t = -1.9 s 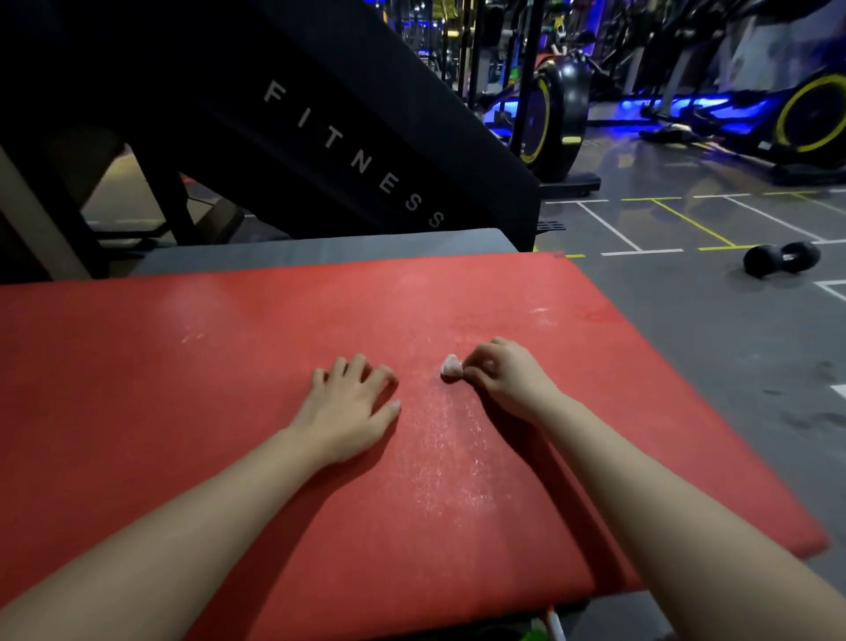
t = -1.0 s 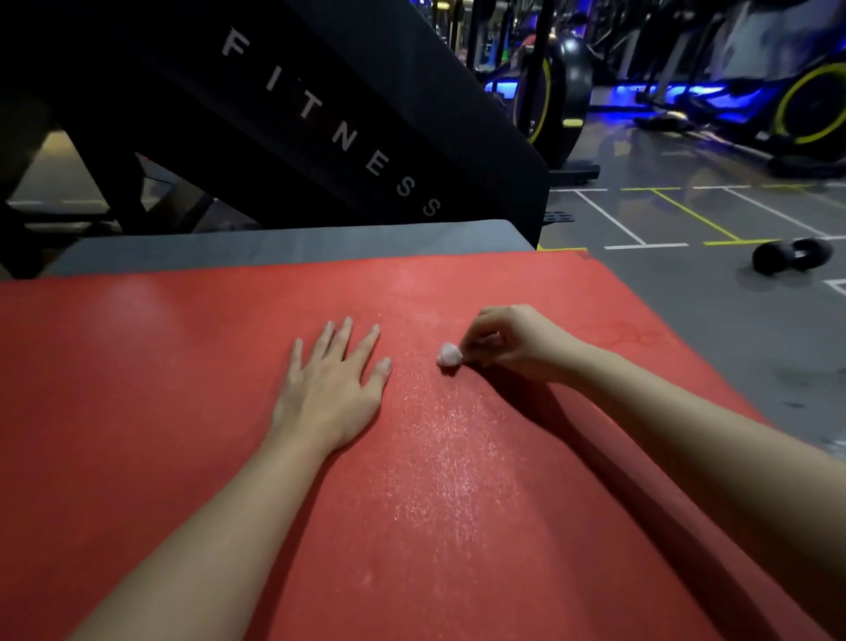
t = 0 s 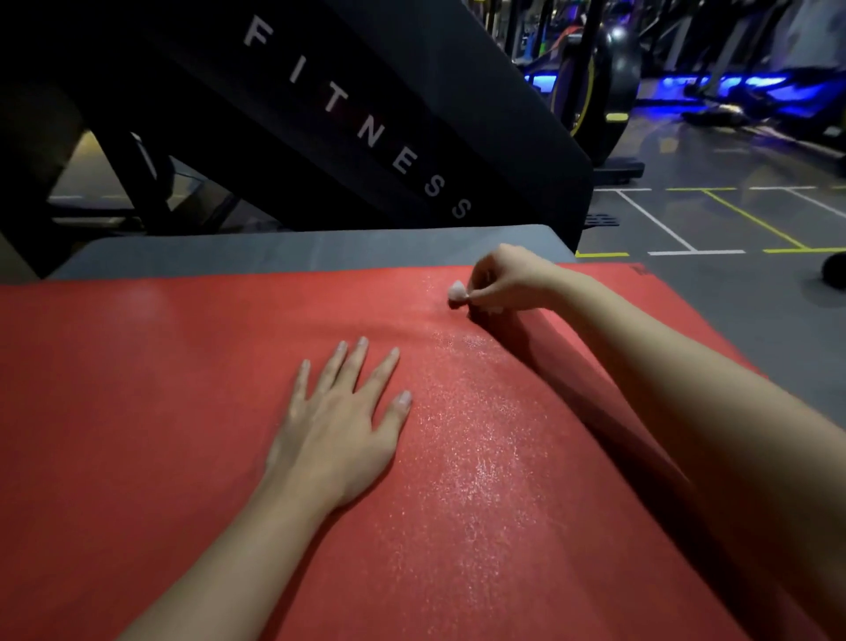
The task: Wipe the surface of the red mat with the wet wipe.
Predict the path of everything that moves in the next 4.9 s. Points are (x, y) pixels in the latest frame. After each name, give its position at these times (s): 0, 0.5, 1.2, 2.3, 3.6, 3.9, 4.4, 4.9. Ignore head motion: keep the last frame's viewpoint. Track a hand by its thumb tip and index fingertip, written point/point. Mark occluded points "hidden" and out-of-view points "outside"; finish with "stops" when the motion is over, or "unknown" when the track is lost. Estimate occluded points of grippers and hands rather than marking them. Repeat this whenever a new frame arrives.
crumpled white wet wipe: (457, 293) (484, 270) (505, 342) outside outside (614, 594) (579, 494) (553, 468)
left hand: (405, 393)/(395, 338) (404, 393)/(396, 339) (403, 387)/(393, 340) outside/(421, 577) outside/(422, 612) (423, 616)/(416, 575) (428, 410)/(429, 377) (420, 404)/(425, 367)
right hand: (461, 294)/(480, 303) (489, 272)/(504, 281) (526, 350)/(524, 349) outside outside (655, 618)/(648, 614) (606, 506)/(602, 502) (567, 466)/(554, 465)

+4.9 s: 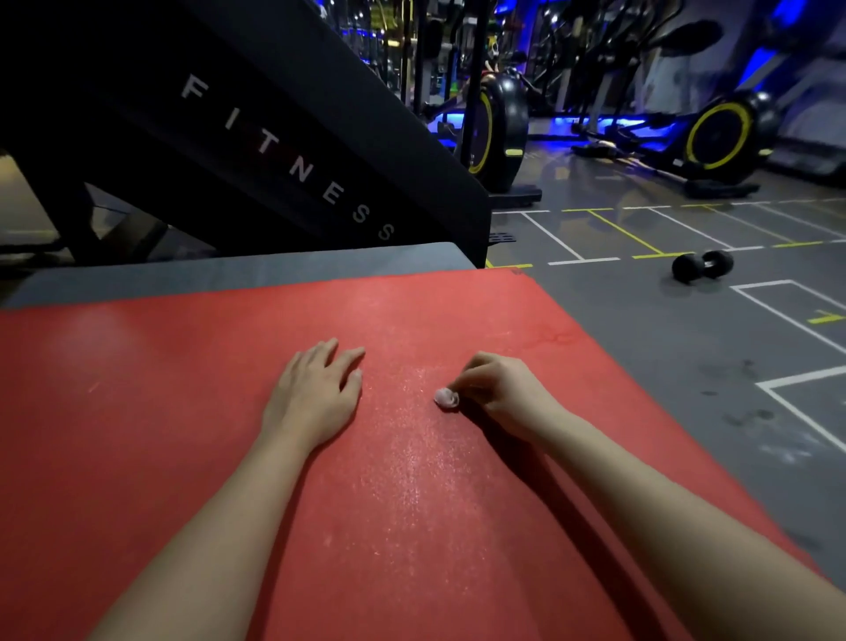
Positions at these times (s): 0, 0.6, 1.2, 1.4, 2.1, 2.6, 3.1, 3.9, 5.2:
crumpled white wet wipe: (447, 398) (422, 330) (405, 286) (403, 298) (413, 280) (430, 317) (472, 408) (502, 548) (534, 509)
left hand: (356, 372)/(359, 347) (363, 368)/(350, 338) (369, 369)/(365, 331) (372, 367)/(365, 330) (371, 367)/(367, 332) (369, 368)/(363, 335) (366, 369)/(361, 337) (410, 533)/(382, 469) (407, 540)/(384, 473)
right hand: (455, 395)/(447, 395) (434, 330)/(430, 333) (408, 285)/(414, 288) (409, 297)/(414, 296) (419, 279)/(423, 280) (438, 317)/(440, 316) (484, 408)/(486, 408) (526, 552)/(525, 550) (550, 504)/(550, 505)

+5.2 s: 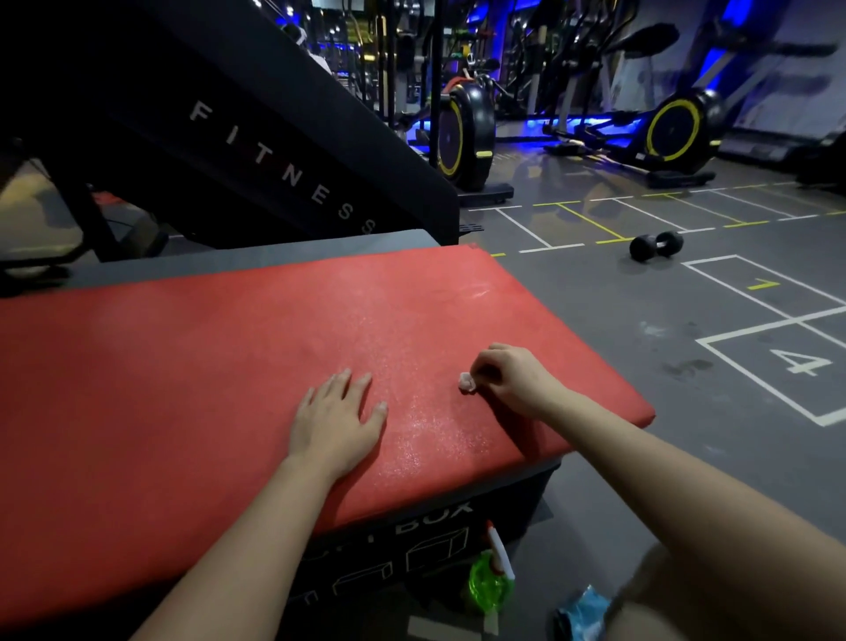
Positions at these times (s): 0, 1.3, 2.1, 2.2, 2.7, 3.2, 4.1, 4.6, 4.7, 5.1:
crumpled white wet wipe: (467, 382) (407, 275) (401, 246) (409, 244) (419, 263) (440, 292) (467, 354) (504, 389) (507, 399) (541, 418)
left hand: (382, 400)/(366, 368) (374, 310)/(368, 290) (374, 309)/(368, 289) (374, 309)/(369, 288) (373, 308)/(368, 289) (373, 309)/(366, 291) (385, 329)/(382, 307) (420, 373)/(406, 344) stops
right hand: (477, 377)/(477, 378) (417, 275)/(414, 275) (416, 242)/(414, 243) (417, 241)/(418, 244) (420, 261)/(430, 264) (442, 291)/(453, 296) (480, 357)/(478, 354) (524, 393)/(518, 394) (524, 402)/(523, 405) (558, 416)/(561, 420)

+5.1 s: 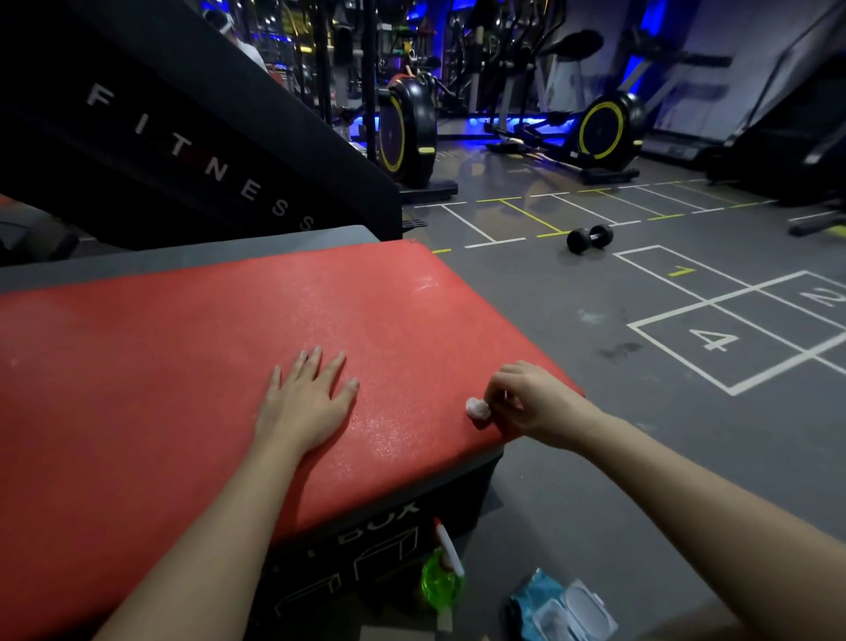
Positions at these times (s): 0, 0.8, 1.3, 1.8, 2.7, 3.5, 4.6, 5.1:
crumpled white wet wipe: (477, 410) (437, 346) (424, 333) (402, 291) (364, 244) (384, 252) (424, 295) (451, 337)
left hand: (353, 376)/(339, 346) (356, 375)/(343, 346) (344, 302)/(332, 297) (345, 301)/(341, 283) (344, 297)/(343, 277) (345, 297)/(344, 278) (346, 302)/(341, 284) (354, 304)/(349, 301)
right hand: (494, 407)/(497, 410) (448, 344)/(449, 344) (446, 334)/(434, 330) (418, 292)/(411, 290) (374, 246)/(377, 251) (396, 252)/(394, 251) (434, 294)/(433, 299) (456, 335)/(463, 344)

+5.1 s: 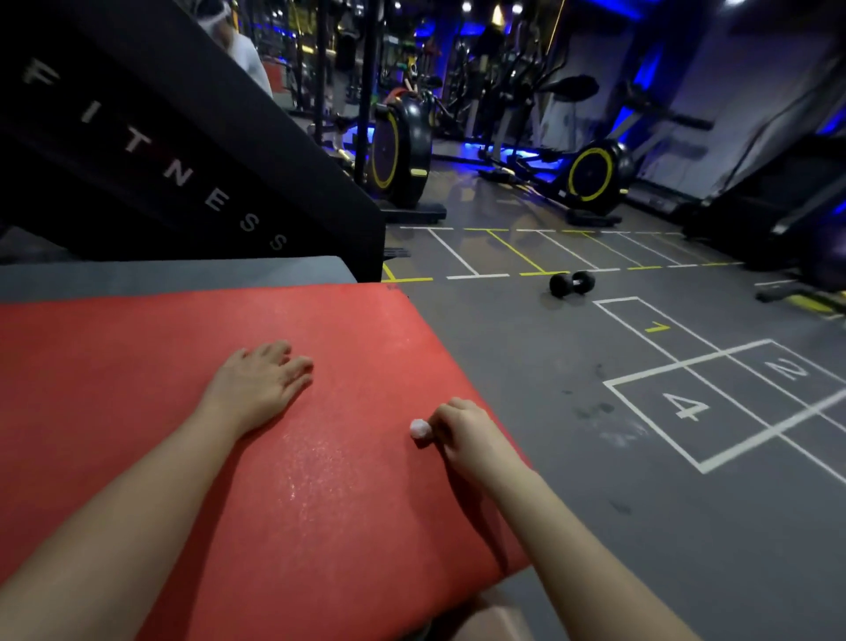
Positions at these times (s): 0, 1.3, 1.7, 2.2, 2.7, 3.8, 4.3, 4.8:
crumpled white wet wipe: (420, 430) (509, 496) (468, 425) (441, 396) (416, 365) (375, 278) (395, 297) (452, 374)
left hand: (309, 373)/(304, 363) (363, 393)/(348, 367) (365, 395)/(349, 367) (369, 390)/(348, 370) (365, 386)/(355, 356) (354, 365)/(351, 336) (353, 366)/(350, 339) (353, 366)/(347, 345)
right hand: (427, 429)/(434, 439) (532, 504)/(526, 503) (482, 427)/(479, 428) (451, 397)/(452, 400) (425, 364)/(427, 367) (391, 280)/(382, 283) (405, 303)/(403, 304) (469, 384)/(462, 383)

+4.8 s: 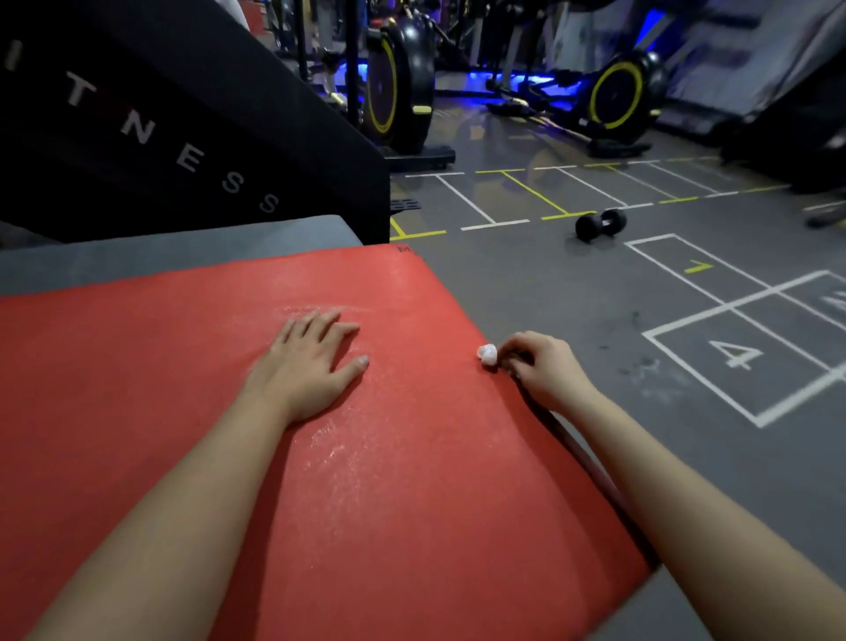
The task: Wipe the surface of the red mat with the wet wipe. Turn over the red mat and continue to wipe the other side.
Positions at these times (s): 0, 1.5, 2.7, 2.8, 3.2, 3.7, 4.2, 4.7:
crumpled white wet wipe: (488, 354) outside hidden hidden hidden hidden hidden hidden
red mat: (218, 403) (218, 403) outside outside outside outside (31, 192) (14, 159)
left hand: (365, 357)/(355, 327) outside/(441, 631) outside outside unknown
right hand: (510, 365)/(500, 364) outside outside outside unknown

